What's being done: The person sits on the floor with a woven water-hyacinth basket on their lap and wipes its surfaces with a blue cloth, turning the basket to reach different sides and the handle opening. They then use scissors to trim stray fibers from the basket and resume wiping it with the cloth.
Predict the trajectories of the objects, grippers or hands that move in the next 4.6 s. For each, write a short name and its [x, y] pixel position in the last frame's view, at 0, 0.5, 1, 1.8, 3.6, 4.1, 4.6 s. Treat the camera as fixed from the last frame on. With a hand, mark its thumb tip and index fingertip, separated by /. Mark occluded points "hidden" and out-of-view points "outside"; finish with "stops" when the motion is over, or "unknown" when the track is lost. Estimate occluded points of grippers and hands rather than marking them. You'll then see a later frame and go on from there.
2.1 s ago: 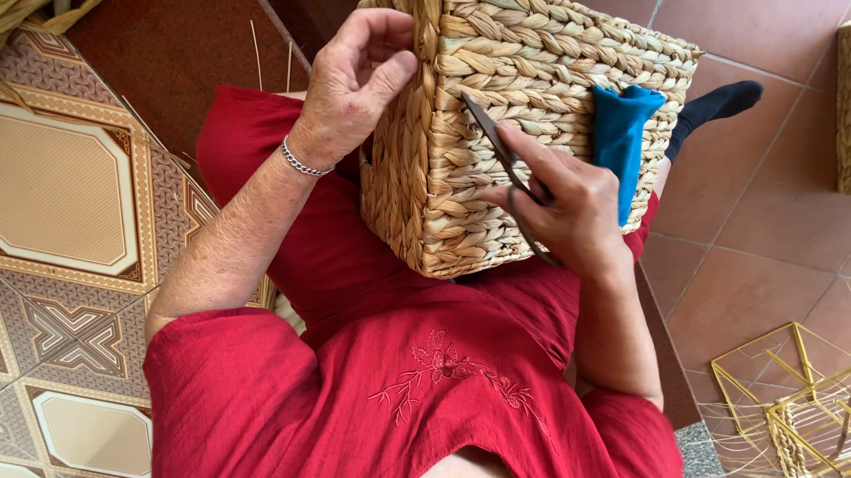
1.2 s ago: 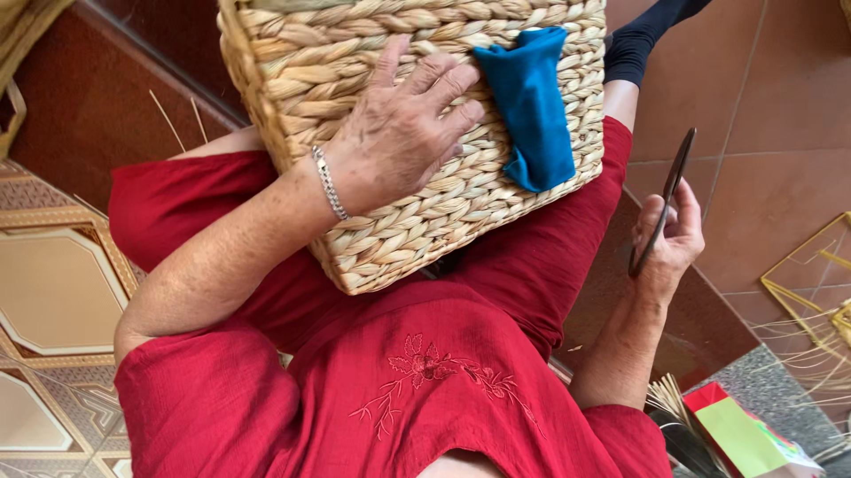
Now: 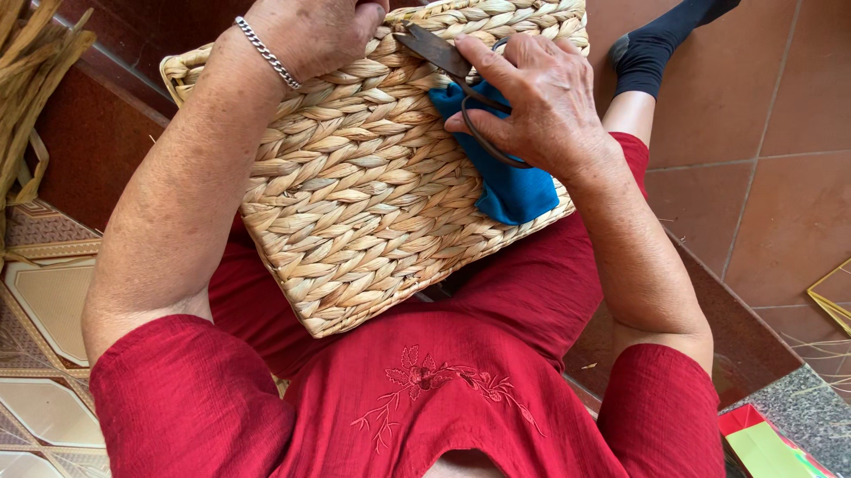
woven water-hyacinth basket: hidden hidden [387, 164] [394, 166] hidden hidden [376, 178]
dark metal scissors: [465, 80] [441, 77] [443, 82] [608, 85] [604, 77] [597, 77] [686, 224]
right hand: [456, 118]/[464, 40] [438, 112]/[445, 30] [431, 115]/[447, 37] [587, 52]/[590, 16] [552, 95]/[594, 36] [546, 76]/[586, 27] [674, 215]/[694, 203]

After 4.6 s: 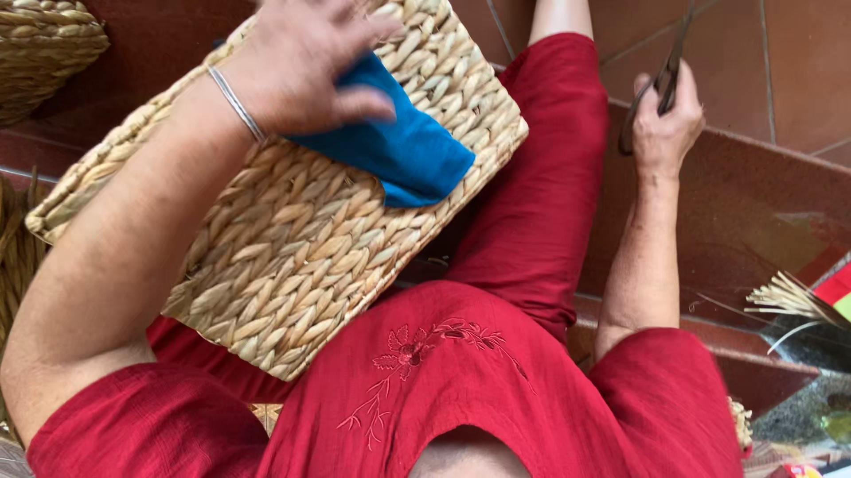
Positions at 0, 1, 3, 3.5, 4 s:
woven water-hyacinth basket: [293, 193] [293, 193] [283, 182] [284, 176] [302, 156]
blue cloth: [392, 139] [289, 258] [303, 154] [387, 105] [470, 56]
dark metal scissors: [664, 82] [608, 240] stops
left hand: [384, 113]/[387, 29] [281, 271]/[259, 217] [191, 293]/[147, 270] [186, 304]/[149, 273] [167, 247]/[98, 199]
right hand: [650, 77]/[669, 50] [510, 217]/[517, 192] [336, 193]/[322, 174] unknown

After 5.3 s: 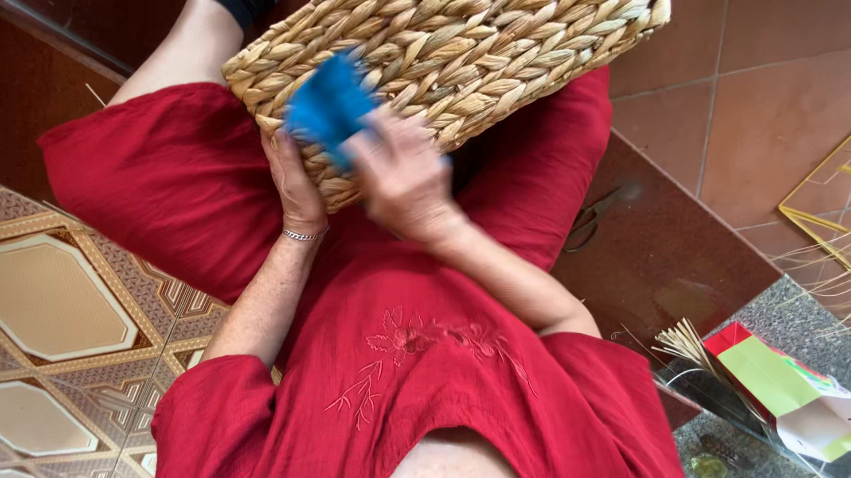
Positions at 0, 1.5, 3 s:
woven water-hyacinth basket: [432, 73] [424, 69] [410, 92]
blue cloth: [332, 109] [542, 18] [512, 49]
right hand: [379, 148]/[365, 128] outside [525, 76]/[526, 32]

